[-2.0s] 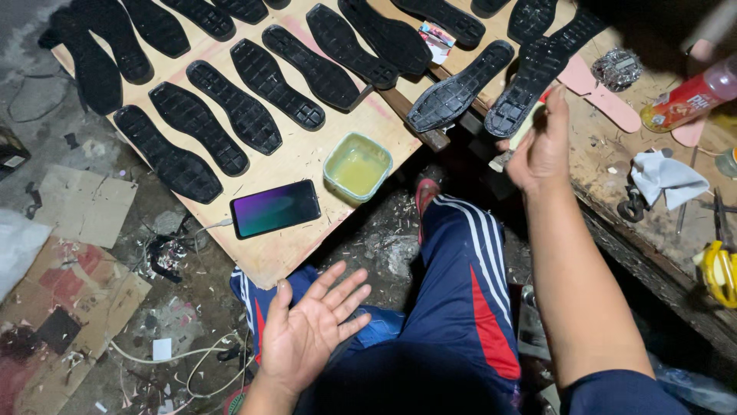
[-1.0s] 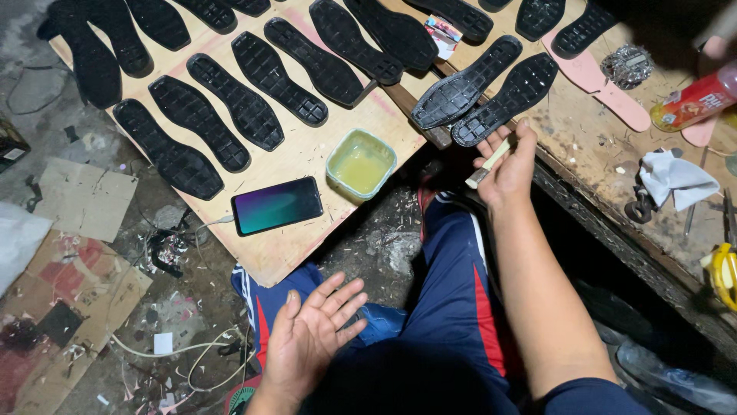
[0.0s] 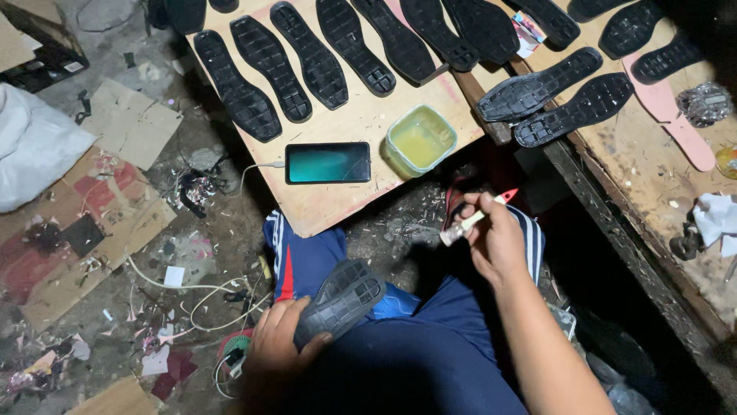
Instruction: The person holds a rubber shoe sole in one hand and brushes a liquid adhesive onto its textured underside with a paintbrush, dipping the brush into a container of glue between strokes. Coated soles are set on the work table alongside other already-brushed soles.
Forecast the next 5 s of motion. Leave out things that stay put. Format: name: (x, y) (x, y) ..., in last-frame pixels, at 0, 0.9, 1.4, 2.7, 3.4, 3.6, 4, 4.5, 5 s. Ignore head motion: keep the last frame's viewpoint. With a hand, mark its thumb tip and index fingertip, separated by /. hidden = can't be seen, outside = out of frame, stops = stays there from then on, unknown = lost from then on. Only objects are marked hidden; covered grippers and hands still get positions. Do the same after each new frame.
paintbrush with red-tipped cream handle: (477, 217) (482, 183) (462, 186) (573, 145) (530, 133) (529, 160) (511, 160) (513, 218) (484, 218)
pale green glue container: (420, 141) (426, 144) (445, 173) (435, 140) (422, 127) stops
black rubber shoe sole: (339, 304) (364, 288) (364, 288) (364, 288) (349, 296) (345, 298) (328, 287) (370, 251) (388, 249)
left hand: (328, 338)/(304, 297) (428, 174)/(395, 107) (428, 211)/(424, 146) (430, 178)/(404, 104) (397, 251)/(382, 205) (339, 331)/(330, 285) (319, 316)/(309, 304) (330, 241)/(379, 208) (369, 255)/(385, 205)
right hand: (483, 185)/(464, 184) (480, 144)/(460, 136) (458, 198)/(460, 184) (571, 152)/(567, 138) (569, 122)/(537, 123) (541, 155)/(524, 146) (528, 153)/(506, 153) (505, 228)/(488, 215) (448, 222)/(453, 196)

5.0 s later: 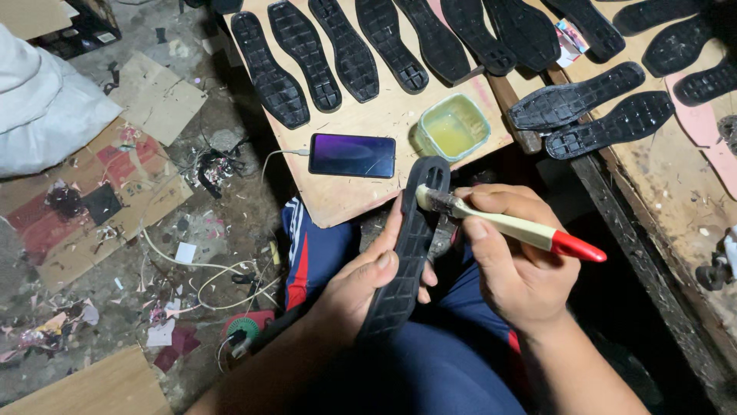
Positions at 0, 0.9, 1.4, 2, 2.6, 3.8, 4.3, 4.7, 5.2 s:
paintbrush with red-tipped cream handle: (511, 227) (522, 249) (547, 228) (538, 234) (508, 253) (500, 283) (516, 280) (505, 279) (501, 276)
black rubber shoe sole: (408, 248) (403, 265) (406, 264) (389, 254) (383, 251) (390, 233) (384, 226) (397, 219) (396, 201)
left hand: (389, 252)/(407, 204) (376, 261)/(411, 212) (385, 273)/(416, 217) (356, 288)/(407, 202) (348, 281)/(398, 202) (335, 266)/(412, 188) (338, 233)/(406, 189) (346, 253)/(413, 181) (354, 211)/(412, 146)
right hand: (473, 227)/(482, 201) (482, 233)/(499, 216) (507, 218)/(522, 209) (500, 231)/(509, 220) (474, 247)/(481, 234) (463, 274)/(465, 260) (481, 278)/(481, 259) (468, 274)/(469, 260) (471, 281)/(467, 260)

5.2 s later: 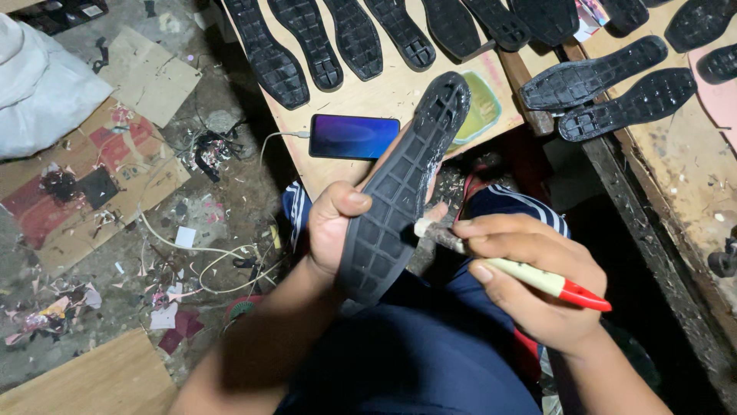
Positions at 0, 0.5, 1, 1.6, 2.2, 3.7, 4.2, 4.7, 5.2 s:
paintbrush with red-tipped cream handle: (512, 266) (493, 298) (487, 314) (465, 336) (471, 324) (500, 282) (466, 316) (537, 103) (526, 162)
black rubber shoe sole: (403, 188) (417, 180) (422, 159) (415, 145) (438, 173) (447, 185) (428, 190) (354, 196) (330, 231)
left hand: (358, 199)/(419, 129) (367, 174)/(424, 111) (367, 162)/(415, 85) (377, 147)/(414, 70) (410, 156)/(453, 100) (423, 172)/(467, 118) (369, 148)/(453, 127) (296, 168)/(380, 140) (321, 207)/(356, 200)
right hand: (480, 271)/(476, 249) (463, 289)/(462, 274) (454, 297)/(459, 279) (441, 321)/(438, 292) (452, 312)/(447, 299) (472, 273)/(470, 251) (444, 305)/(444, 288) (526, 93)/(523, 90) (525, 155)/(521, 154)

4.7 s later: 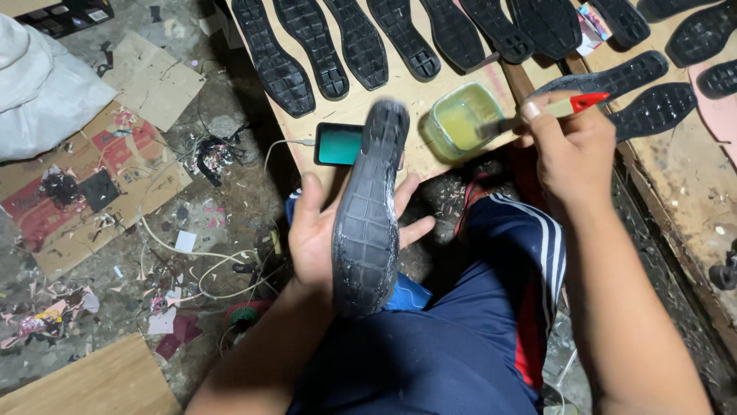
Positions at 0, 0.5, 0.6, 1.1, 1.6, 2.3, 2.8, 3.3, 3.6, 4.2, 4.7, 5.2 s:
paintbrush with red-tipped cream handle: (541, 115) (530, 172) (528, 178) (522, 192) (543, 222) (529, 220) (518, 223) (526, 227) (542, 242) (552, 214) (401, 242) (385, 252)
pale green glue container: (466, 120) (466, 120) (466, 120) (466, 120) (466, 120) (510, 195) (510, 212) (507, 216) (491, 161) (471, 127) stops
black rubber shoe sole: (371, 210) (338, 240) (335, 239) (345, 229) (374, 207) (374, 207) (374, 207) (374, 207) (374, 207) (374, 207) (374, 207) (336, 244)
left hand: (303, 176)/(386, 149) (325, 214)/(359, 207) (320, 220)/(354, 212) (335, 241)/(320, 220) (471, 166)/(437, 80) (465, 238)/(486, 182) (470, 253)/(495, 201) (470, 259)/(494, 207) (468, 201)/(458, 132) (460, 178)/(453, 106) (292, 218)/(305, 229) (294, 206)/(344, 219)
right hand: (530, 105)/(528, 102) (528, 165)/(524, 164) (527, 170)/(522, 169) (519, 184)/(514, 184) (545, 219)/(545, 209) (516, 231)/(524, 215) (511, 237)/(511, 229) (521, 237)/(513, 232) (541, 247)/(532, 237) (573, 203)/(555, 198) (399, 212)/(380, 224) (387, 222)/(373, 238)

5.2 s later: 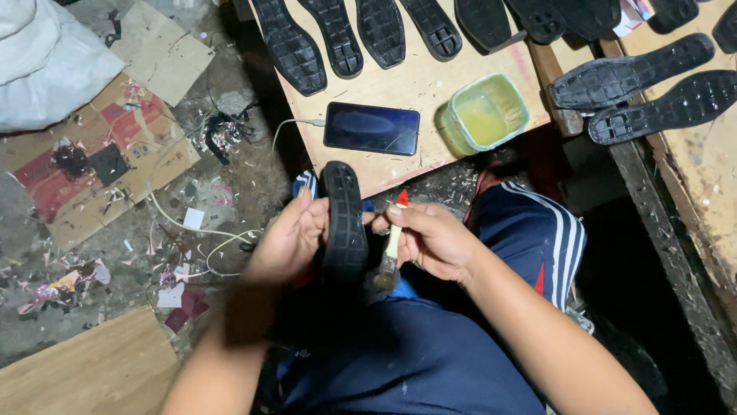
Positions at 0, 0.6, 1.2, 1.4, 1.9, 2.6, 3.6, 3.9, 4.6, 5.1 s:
paintbrush with red-tipped cream handle: (393, 240) (490, 201) (501, 204) (485, 231) (495, 233) (477, 265) (555, 273) (553, 206) (553, 197) (611, 178)
black rubber shoe sole: (343, 234) (382, 221) (465, 219) (457, 208) (461, 211) (447, 196) (432, 200) (446, 218) (450, 226) (451, 228)
left hand: (302, 189)/(352, 204) (304, 170)/(386, 147) (371, 186)/(415, 125) (366, 178)/(404, 123) (369, 163)/(446, 137) (372, 135)/(451, 118) (352, 132)/(455, 124) (361, 143)/(460, 135) (366, 163)/(455, 162) (347, 162)/(444, 157)
right hand: (396, 209)/(381, 225) (530, 171)/(485, 179) (477, 202)/(506, 190) (456, 231)/(480, 219) (464, 236)/(479, 221) (460, 280)/(459, 263) (506, 269)/(532, 235) (501, 205)/(504, 183) (506, 191)/(512, 180) (565, 164)/(580, 151)

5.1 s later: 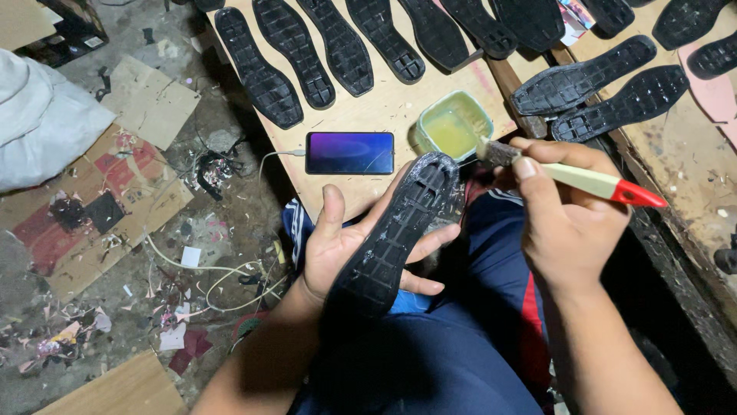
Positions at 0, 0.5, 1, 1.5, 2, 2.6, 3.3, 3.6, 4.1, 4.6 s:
paintbrush with red-tipped cream handle: (571, 176) (449, 260) (431, 281) (459, 264) (452, 305) (461, 327) (484, 246) (446, 329) (462, 316) (485, 297)
black rubber shoe sole: (394, 239) (400, 226) (392, 201) (394, 185) (393, 185) (382, 150) (430, 181) (413, 173) (386, 146) (380, 145)
left hand: (326, 187)/(418, 173) (337, 174)/(420, 169) (325, 168)/(425, 165) (318, 151)/(422, 146) (310, 148)/(419, 143) (292, 121)/(406, 97) (357, 143)/(464, 140) (339, 129)/(444, 122) (302, 118)/(403, 88) (293, 122)/(390, 82)
right hand: (528, 167)/(540, 154) (425, 273)/(417, 263) (412, 279)/(410, 267) (426, 279)/(419, 260) (419, 289)/(419, 278) (438, 315)/(430, 304) (459, 240)/(460, 218) (421, 313)/(417, 303) (444, 312)/(436, 302) (464, 297)/(460, 285)

